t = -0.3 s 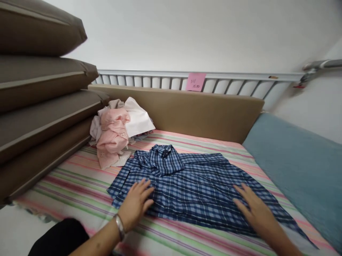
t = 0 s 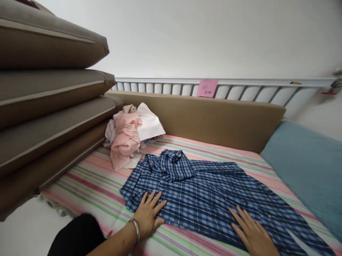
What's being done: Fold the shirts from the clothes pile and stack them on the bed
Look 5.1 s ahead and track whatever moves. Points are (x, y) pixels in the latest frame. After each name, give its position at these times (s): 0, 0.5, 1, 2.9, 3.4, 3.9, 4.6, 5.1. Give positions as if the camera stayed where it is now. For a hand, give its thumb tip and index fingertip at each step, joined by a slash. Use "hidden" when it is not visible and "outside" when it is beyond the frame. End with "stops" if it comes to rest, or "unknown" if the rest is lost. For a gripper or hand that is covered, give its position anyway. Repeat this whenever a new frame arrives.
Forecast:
blue plaid shirt: (200, 196) (198, 196) (202, 200) (198, 198) (196, 203) (196, 208) stops
left hand: (163, 223)/(167, 203) (152, 181)/(154, 173) (167, 158)/(165, 154) (163, 201)/(169, 196) (155, 162)/(156, 157) (153, 167)/(154, 160) stops
right hand: (235, 231)/(229, 215) (238, 216)/(235, 205) (233, 179)/(227, 171) (246, 196)/(240, 196) (228, 176)/(224, 168) unknown

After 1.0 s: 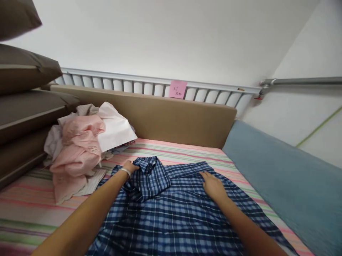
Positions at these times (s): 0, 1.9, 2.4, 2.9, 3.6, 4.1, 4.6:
blue plaid shirt: (179, 210) (175, 214) (173, 217) (174, 221) (173, 220) (172, 221) (176, 220)
left hand: (139, 168)/(137, 164) outside/(130, 248) (123, 177)/(124, 169) (122, 183)/(124, 173) (122, 183)/(124, 173) (122, 183)/(123, 174) (196, 195)/(196, 185)
right hand: (206, 181)/(200, 172) (219, 198)/(213, 198) (201, 177)/(197, 170) unknown

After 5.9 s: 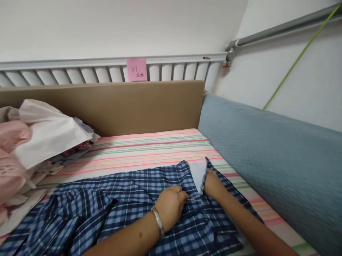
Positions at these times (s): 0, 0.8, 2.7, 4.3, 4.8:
blue plaid shirt: (144, 210) (151, 216) outside outside (113, 232)
left hand: (185, 198)/(190, 199) (163, 169)/(163, 169) unknown
right hand: (202, 174)/(199, 169) (187, 160)/(184, 158) outside (13, 233)/(87, 184) unknown

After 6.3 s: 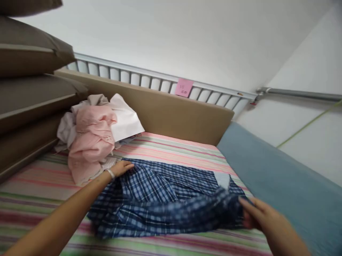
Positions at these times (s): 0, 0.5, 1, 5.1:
left hand: (135, 164)/(134, 169) (133, 162)/(131, 163) (142, 158)/(141, 153) (142, 224)/(150, 213)
right hand: (232, 190)/(239, 201) (219, 177)/(222, 181) (210, 175)/(213, 171) (200, 208)/(199, 213)

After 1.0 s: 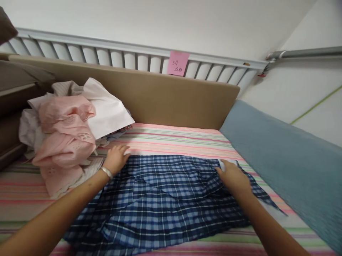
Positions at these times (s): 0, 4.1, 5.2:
blue plaid shirt: (166, 199) (161, 211) (172, 217)
left hand: (132, 155)/(132, 149) (134, 240)/(144, 223) (128, 183)/(124, 173)
right hand: (215, 165)/(218, 160) (205, 211)/(205, 214) (169, 232)/(170, 206)

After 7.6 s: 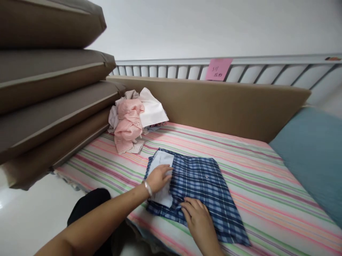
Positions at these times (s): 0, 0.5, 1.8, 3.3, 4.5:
blue plaid shirt: (192, 191) (189, 192) (183, 192) (175, 173) (178, 179)
left hand: (170, 175)/(173, 169) (149, 203)/(144, 198) (153, 196)/(147, 199) (152, 201)/(150, 203) (156, 200)/(148, 206)
right hand: (185, 208)/(180, 206) (188, 204)/(187, 204) (184, 193)/(184, 198) (176, 155)/(179, 159) (170, 154)/(171, 155)

